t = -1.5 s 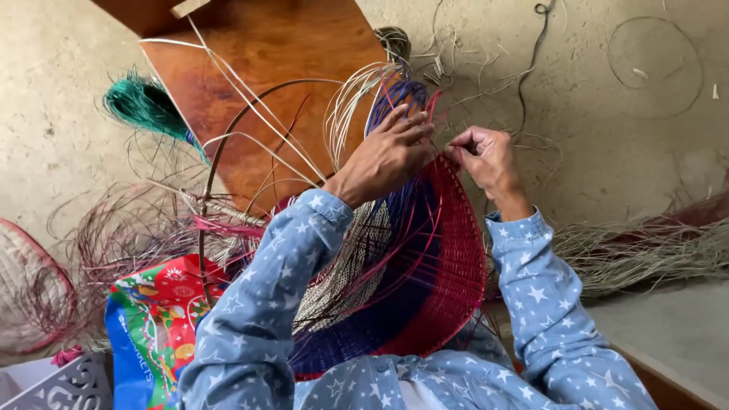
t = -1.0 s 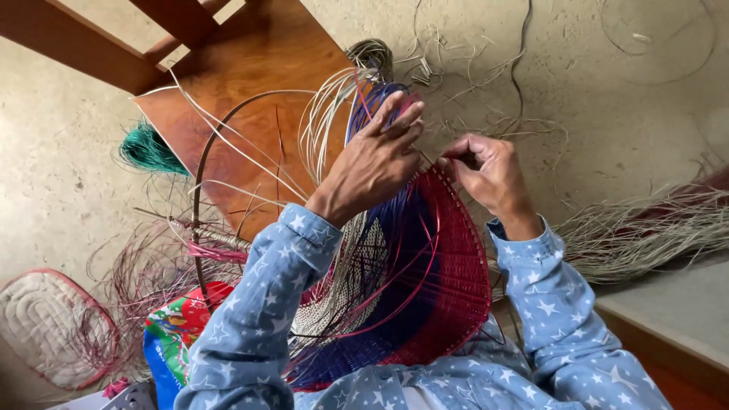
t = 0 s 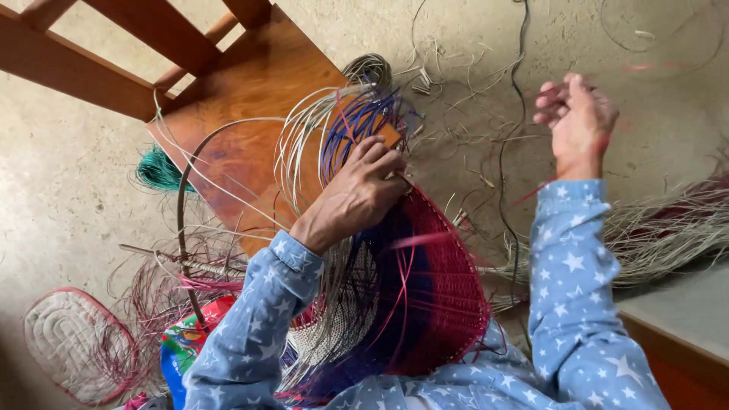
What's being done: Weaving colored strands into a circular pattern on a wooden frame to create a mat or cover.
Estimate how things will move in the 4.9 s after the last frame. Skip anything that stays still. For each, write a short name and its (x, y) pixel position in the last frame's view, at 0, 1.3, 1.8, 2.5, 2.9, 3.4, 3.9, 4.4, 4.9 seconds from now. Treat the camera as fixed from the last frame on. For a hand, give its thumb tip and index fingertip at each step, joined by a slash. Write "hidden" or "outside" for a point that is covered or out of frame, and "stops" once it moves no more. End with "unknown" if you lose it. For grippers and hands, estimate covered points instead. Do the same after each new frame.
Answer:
long red strand: (524, 196) (459, 130) (448, 112) hidden hidden hidden hidden (515, 126) (477, 147)
left hand: (405, 192)/(399, 192) (406, 175)/(404, 175) (407, 162)/(406, 163) (390, 177)/(388, 174) (394, 185)/(386, 184) (388, 183)/(383, 185) (412, 172)/(411, 172) (417, 189)/(419, 184) (422, 193)/(421, 189)
right hand: (578, 78)/(569, 78) (699, 80)/(680, 50) (403, 196)/(394, 180) (409, 196)/(394, 175) (406, 198)/(395, 176) (400, 198)/(396, 181) (417, 189)/(419, 173) (673, 22)/(645, 20) (661, 87)/(641, 76)

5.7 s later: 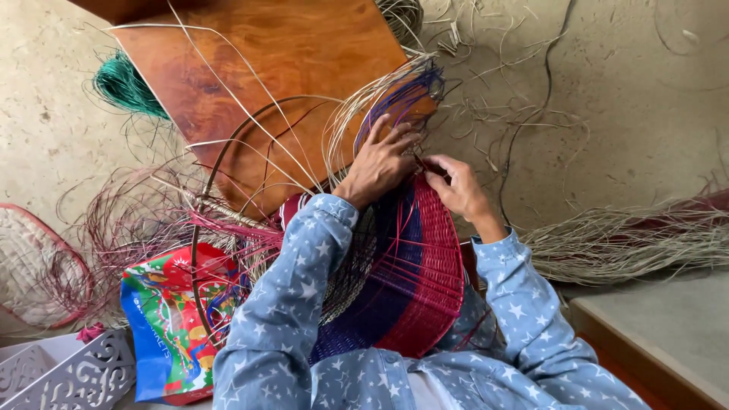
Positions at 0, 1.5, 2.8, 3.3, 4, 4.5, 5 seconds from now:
red, blue and cream weaving on hoop frame: (367, 268) (368, 268) (361, 261) (362, 265) (344, 269) (322, 274) (350, 256)
left hand: (415, 164)/(409, 161) (423, 167)/(418, 163) (268, 228)/(270, 228) (141, 286)/(108, 284) (193, 204)/(162, 198) (168, 221)/(176, 213) (176, 230)/(177, 221)
right hand: (426, 176)/(420, 165) outside (441, 173)/(440, 136) (450, 173)/(451, 145) (427, 236)/(430, 208) (417, 287)/(428, 241) (442, 164)/(449, 162)

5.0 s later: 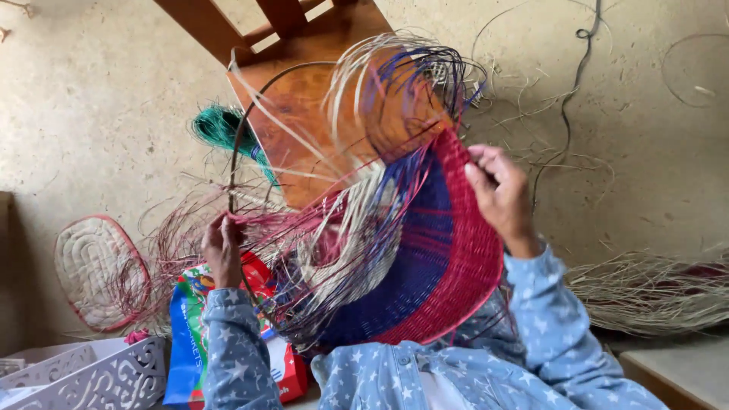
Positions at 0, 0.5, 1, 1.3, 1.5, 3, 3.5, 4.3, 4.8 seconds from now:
red, blue and cream weaving on hoop frame: (376, 251) (409, 243) (421, 244) (431, 241) (429, 236) (414, 250) stops
left hand: (227, 216)/(228, 211) (301, 245)/(287, 231) (341, 201)/(334, 192) (408, 170)/(403, 170) (403, 175)/(400, 176) (309, 259)/(309, 259) (310, 258)/(310, 260) (312, 265)/(310, 265) (317, 278)/(315, 280)
right hand: (465, 166)/(471, 165) (478, 136)/(482, 119) (452, 176)/(427, 165) (419, 216)/(400, 214) (417, 215)/(401, 204) (414, 207)/(393, 185) (417, 205)/(395, 183) (427, 208)/(413, 181) (428, 208)/(412, 180)

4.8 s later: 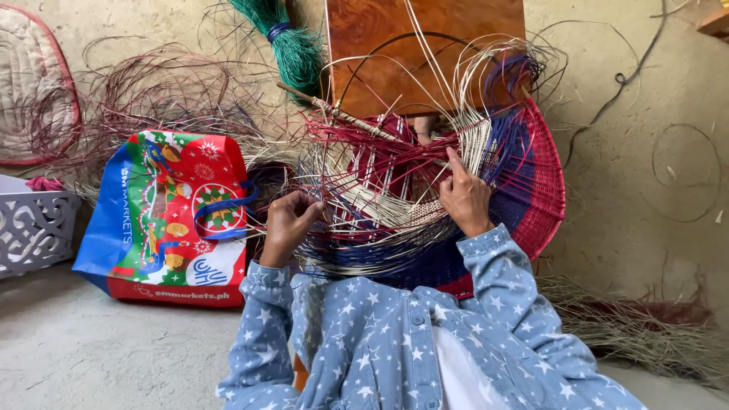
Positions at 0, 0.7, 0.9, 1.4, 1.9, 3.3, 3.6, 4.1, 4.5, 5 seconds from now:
red, blue and cream weaving on hoop frame: (424, 216) (436, 211) (442, 213) (445, 204) (454, 198) (438, 205) (446, 206) (451, 213) (447, 213) (445, 205)
left hand: (322, 207)/(318, 209) (328, 205)/(326, 209) (330, 207)/(327, 211) (325, 214)/(325, 214) (325, 216)/(325, 214) (333, 212)/(334, 210) (337, 220)/(339, 221) (332, 218)/(330, 207) (335, 213)/(331, 205) (334, 211)/(336, 209)
right hand: (451, 182)/(448, 149) (463, 183)/(459, 149) (476, 168)/(471, 141) (417, 199)/(408, 192) (427, 211)/(416, 200) (352, 216)/(338, 209) (342, 220)/(334, 216) (340, 213)/(338, 214) (342, 215)/(344, 220) (257, 270)/(259, 265)

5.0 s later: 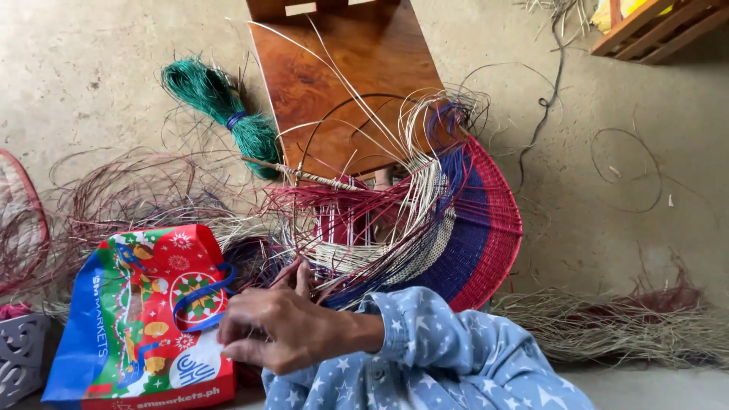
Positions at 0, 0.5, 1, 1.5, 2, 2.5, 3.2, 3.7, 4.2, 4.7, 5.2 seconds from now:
red, blue and cream weaving on hoop frame: (404, 245) (404, 241) (412, 251) (405, 241) (412, 242) (415, 250) (400, 246) (396, 247) stops
right hand: (234, 346)/(235, 341) (226, 349)/(214, 337) (319, 280)/(309, 275) (310, 269)/(316, 273) (254, 315)/(259, 317) (309, 280)/(306, 281) (302, 276)/(303, 280) (305, 274)/(302, 278) (307, 273)/(302, 267) (299, 273)/(298, 271) (304, 264)/(307, 266)

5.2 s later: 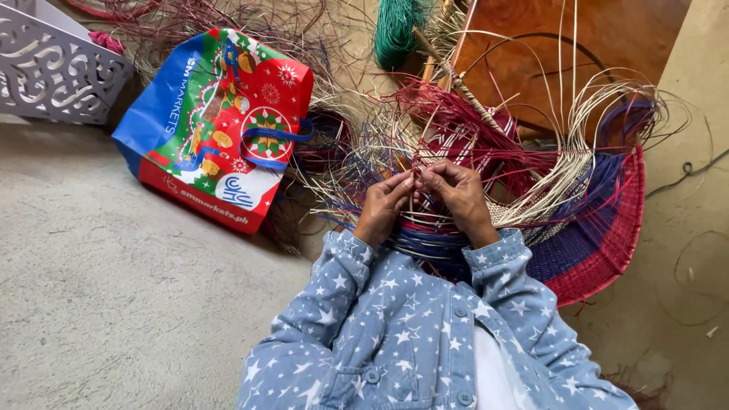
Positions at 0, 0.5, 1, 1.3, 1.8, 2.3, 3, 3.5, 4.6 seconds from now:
left hand: (410, 181)/(414, 171) (419, 178)/(417, 168) (418, 170)/(423, 169) (422, 165)/(425, 170) (412, 157)/(415, 162) (415, 164)/(418, 165) (406, 163)/(408, 169) (399, 158)/(401, 163) (472, 314)/(498, 270)
right hand: (420, 174)/(419, 178) (426, 178)/(432, 179) (429, 175)/(435, 177) (423, 183)/(441, 171) (416, 199)/(423, 212) (414, 196)/(420, 209) (410, 201)/(415, 214) (411, 205)/(416, 209) (512, 225)/(499, 209)

